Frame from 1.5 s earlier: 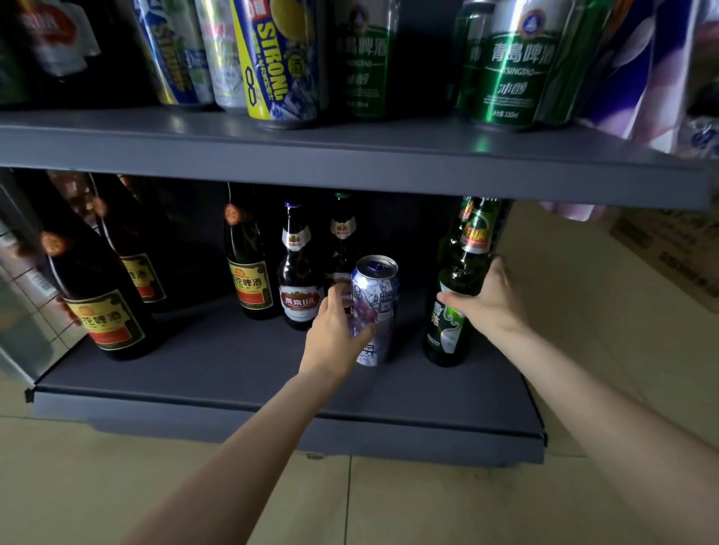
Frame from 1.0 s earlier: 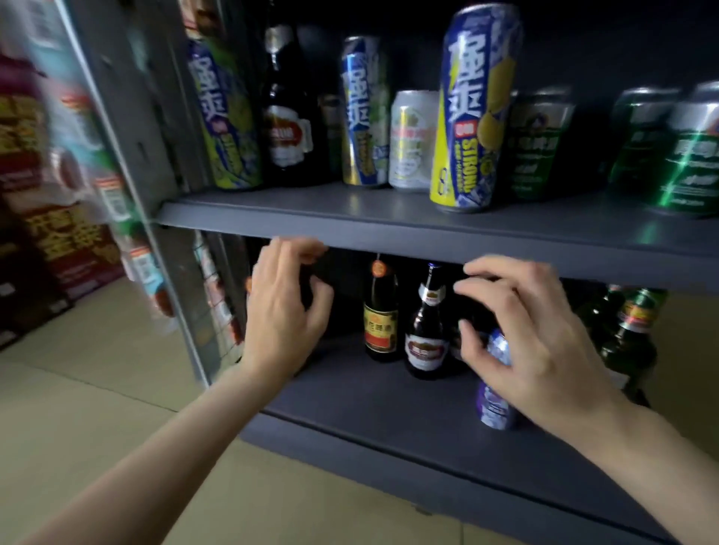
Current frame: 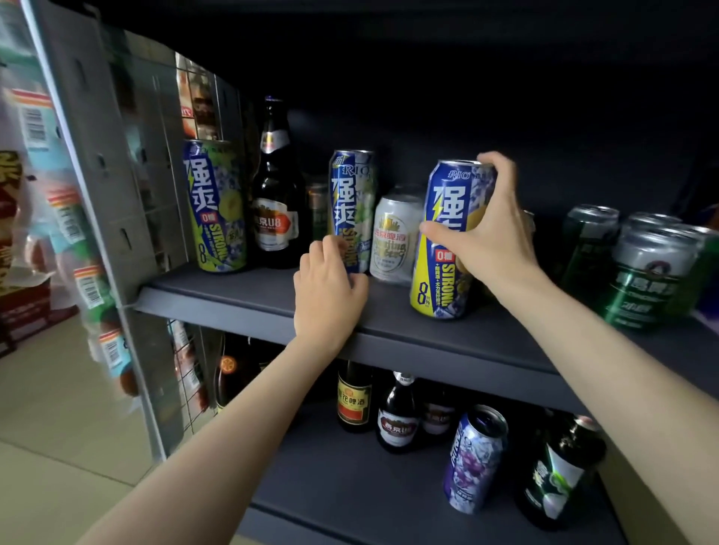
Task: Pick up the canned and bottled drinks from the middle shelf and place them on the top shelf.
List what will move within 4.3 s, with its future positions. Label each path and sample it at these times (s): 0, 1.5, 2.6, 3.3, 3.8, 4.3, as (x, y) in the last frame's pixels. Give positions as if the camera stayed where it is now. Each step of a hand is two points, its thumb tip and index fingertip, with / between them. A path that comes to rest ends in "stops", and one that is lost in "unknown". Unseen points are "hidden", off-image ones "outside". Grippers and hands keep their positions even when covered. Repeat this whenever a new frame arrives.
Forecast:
brown beer bottle with purple cap: (275, 200) (284, 201) (354, 478) (390, 450) stops
left hand: (349, 270)/(340, 242) (219, 260)/(195, 225) (293, 469)/(304, 417) (320, 509)/(323, 461) (310, 442)/(329, 401) (404, 311)/(398, 253)
right hand: (421, 223)/(474, 155) (248, 205)/(304, 167) (328, 516)/(353, 439) (385, 478)/(408, 414) (467, 485)/(492, 434) (494, 320)/(505, 278)

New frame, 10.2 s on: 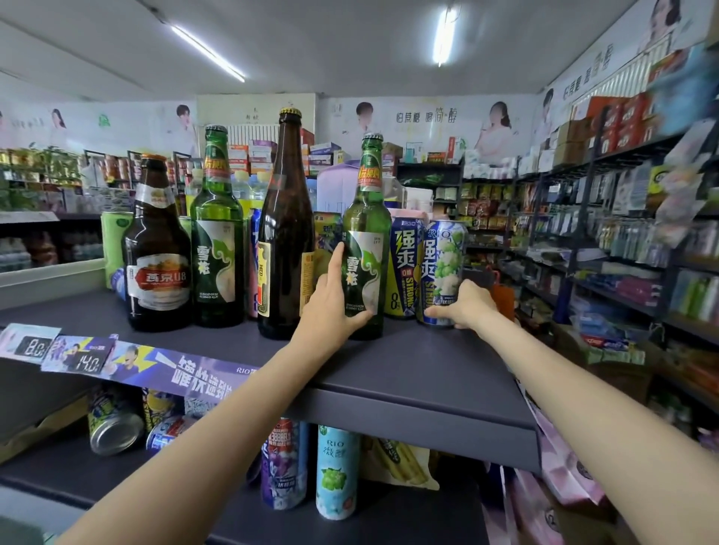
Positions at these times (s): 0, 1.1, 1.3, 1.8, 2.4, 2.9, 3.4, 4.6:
green Snow beer bottle: (365, 249) (368, 245) (348, 239) (74, 499) outside outside outside outside
left hand: (376, 305)/(337, 240) (241, 313)/(238, 277) (225, 330)/(223, 291) outside outside outside outside outside
right hand: (422, 310)/(455, 299) (337, 242)/(399, 193) (302, 235)/(367, 175) outside/(134, 365) outside outside outside outside

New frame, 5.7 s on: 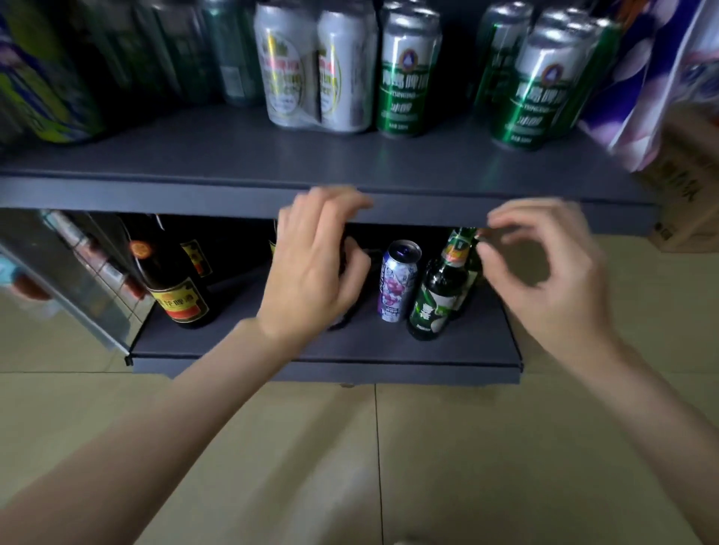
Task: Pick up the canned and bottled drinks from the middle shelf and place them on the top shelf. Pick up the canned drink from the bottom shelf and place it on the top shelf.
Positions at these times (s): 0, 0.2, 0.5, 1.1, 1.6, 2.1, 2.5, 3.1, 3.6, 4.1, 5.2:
pale purple grape can: (398, 281) (398, 281) (398, 281) (387, 290) (364, 344) hidden hidden hidden hidden hidden hidden
left hand: (347, 240)/(364, 197) (339, 191)/(355, 144) (357, 249)/(363, 213) (273, 310)/(279, 278) (269, 337)/(276, 303) unknown
right hand: (486, 235)/(490, 224) (510, 208)/(511, 209) (490, 256)/(499, 243) (391, 283)/(382, 251) (373, 362)/(353, 312) unknown

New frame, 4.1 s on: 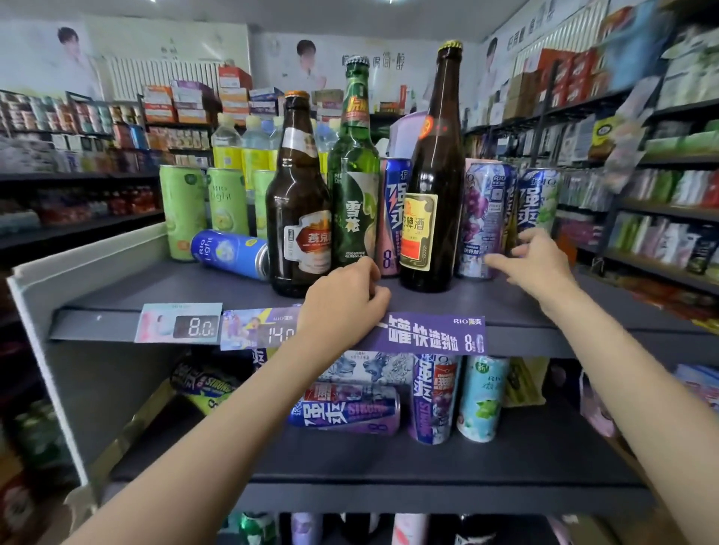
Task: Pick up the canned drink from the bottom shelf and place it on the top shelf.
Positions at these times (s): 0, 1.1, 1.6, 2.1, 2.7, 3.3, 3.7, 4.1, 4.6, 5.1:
blue and purple RIO Strong can: (433, 396) (422, 379) (438, 415) (602, 367) (524, 229) (508, 243) stops
blue and purple RIO Strong can: (343, 408) (350, 409) (341, 437) (397, 427) (373, 353) (408, 324) (425, 271) (617, 209) (561, 231) (587, 229)
left hand: (377, 278)/(375, 268) (330, 416)/(351, 364) (306, 477)/(339, 402) (350, 407)/(416, 384) (319, 344)/(398, 304) (363, 321)/(426, 257) (315, 264)/(315, 220) (455, 259)/(449, 224) (525, 284)/(533, 240) (442, 261)/(442, 236)
right hand: (479, 256)/(513, 236) (403, 374)/(446, 340) (408, 418)/(461, 368) (550, 360)/(658, 281) (494, 212)/(546, 186) (398, 381)/(414, 300) (411, 327)/(443, 269) (578, 262)/(602, 219) (541, 265)/(559, 232) (580, 205)/(609, 182)

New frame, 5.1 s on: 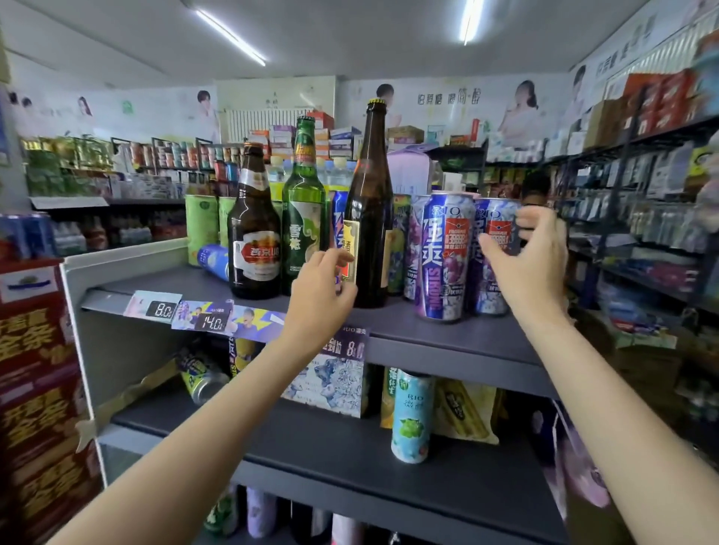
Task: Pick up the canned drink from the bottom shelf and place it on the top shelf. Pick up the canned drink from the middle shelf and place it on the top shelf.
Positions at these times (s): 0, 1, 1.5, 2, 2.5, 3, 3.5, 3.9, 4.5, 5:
blue RIO Light can: (216, 261) (206, 258) (200, 263) (183, 260) (192, 265) (225, 239) stops
blue and lime RIO Strong can: (201, 374) (201, 374) (201, 374) (201, 374) (201, 374) (201, 374) (201, 374) (193, 371) (207, 389) (196, 372)
left hand: (345, 276)/(351, 256) (123, 282)/(142, 288) (132, 280)/(145, 264) (130, 281)/(143, 262) (132, 277)/(142, 257) (134, 278)/(144, 261) (100, 360)/(120, 349) (120, 409)/(136, 389) (145, 406)/(156, 390) (183, 371)/(183, 361)
right hand: (481, 234)/(516, 213) (205, 265)/(211, 242) (181, 282)/(199, 235) (163, 273)/(180, 245) (158, 257)/(180, 260) (189, 261)/(220, 237) (148, 350)/(149, 325) (183, 394)/(208, 363) (194, 418)/(225, 386) (162, 410)/(212, 368)

